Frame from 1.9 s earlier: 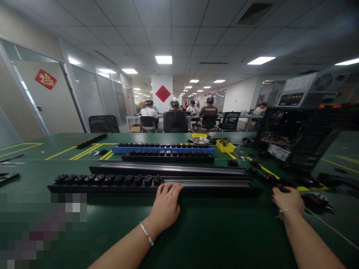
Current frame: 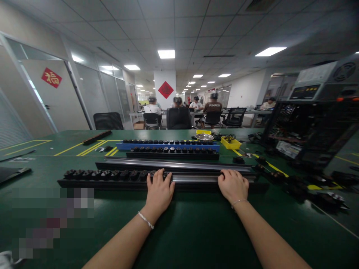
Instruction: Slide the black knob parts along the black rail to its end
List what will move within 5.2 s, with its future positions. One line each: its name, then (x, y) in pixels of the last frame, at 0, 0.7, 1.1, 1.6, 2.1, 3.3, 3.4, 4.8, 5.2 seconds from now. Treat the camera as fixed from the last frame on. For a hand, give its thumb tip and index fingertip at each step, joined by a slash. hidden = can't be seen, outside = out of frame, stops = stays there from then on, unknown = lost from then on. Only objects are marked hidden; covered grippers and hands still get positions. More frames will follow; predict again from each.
black knob part: (164, 175) (167, 174) (169, 173) (174, 173) (176, 174) (182, 174) (183, 174) (199, 174) (201, 174)
left hand: (173, 182)/(172, 173) (175, 183)/(174, 173) (177, 188)/(174, 174) (179, 189)/(178, 175) (179, 190)/(181, 176) (175, 192)/(177, 176) stops
right hand: (223, 176)/(221, 172) (225, 175)/(222, 172) (224, 174)/(221, 169) (223, 174)/(221, 169) (223, 174)/(219, 170) (179, 174)/(181, 171) (181, 174)/(182, 172) (198, 175)/(198, 175) (200, 175)/(199, 174)

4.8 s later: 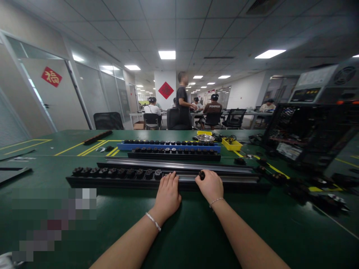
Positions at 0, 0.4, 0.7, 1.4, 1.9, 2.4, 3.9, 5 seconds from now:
black knob part: (202, 175) (204, 175) (207, 175) (211, 176) (214, 175) (216, 175) (231, 175) (237, 175)
right hand: (200, 176)/(200, 176) (202, 176)/(202, 176) (205, 176)/(205, 176) (208, 176)/(209, 176) (211, 176)/(211, 176) (212, 176)/(214, 175) (228, 177)/(232, 175) (233, 176)/(238, 175)

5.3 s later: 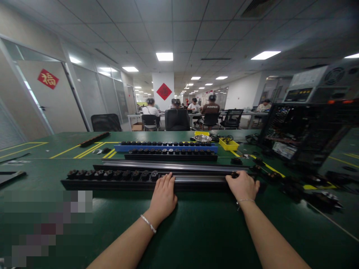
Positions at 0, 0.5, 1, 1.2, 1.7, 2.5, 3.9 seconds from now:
black knob part: (235, 175) (238, 175) (240, 175) (241, 175) (245, 176) (249, 176) (261, 176)
right hand: (230, 176)/(235, 175) (233, 175)/(238, 174) (235, 175)/(241, 174) (235, 175)/(242, 174) (238, 175)/(244, 175) (242, 175)/(248, 174) (252, 176)/(259, 175)

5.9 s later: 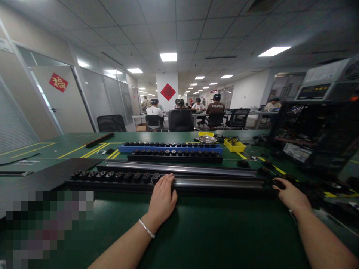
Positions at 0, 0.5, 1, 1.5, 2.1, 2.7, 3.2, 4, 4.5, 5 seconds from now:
black knob part: (279, 184) (286, 180) hidden hidden hidden hidden hidden hidden hidden hidden
black knob part: (156, 178) (158, 178) (159, 177) (161, 177) (164, 178) (168, 178) (172, 178) (179, 178) (183, 179) (183, 179)
left hand: (172, 190)/(175, 177) (164, 181)/(163, 173) (164, 183)/(164, 174) (169, 192)/(166, 176) (171, 195)/(169, 178) (173, 196)/(173, 179) (174, 197)/(177, 180) (175, 198)/(180, 180) (177, 200)/(181, 183) (178, 200)/(181, 183)
right hand: (274, 184)/(275, 180) (281, 179)/(289, 179) (235, 176)/(234, 173) (242, 180)/(239, 174) stops

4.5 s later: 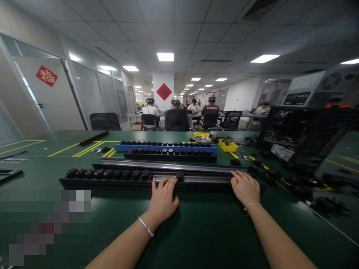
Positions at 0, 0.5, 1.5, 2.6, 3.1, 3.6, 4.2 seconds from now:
black knob part: (180, 176) (181, 176) (184, 177) (189, 176) (192, 176) (194, 177) (197, 177)
left hand: (175, 196)/(178, 180) (176, 196)/(179, 180) (176, 198)/(181, 180) (178, 200)/(185, 181) stops

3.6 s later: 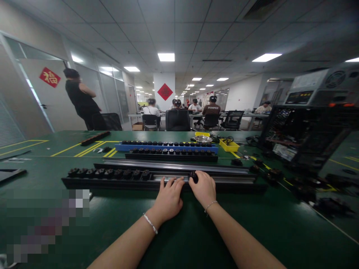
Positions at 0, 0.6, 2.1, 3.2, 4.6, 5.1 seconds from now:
black knob part: (194, 176) (198, 177) (208, 176) (214, 176) (226, 176) (228, 176)
right hand: (192, 177)/(194, 173) (196, 177)/(197, 173) (206, 177)/(207, 176) (212, 178)/(213, 176) (223, 177)/(228, 175) (225, 177)/(230, 175)

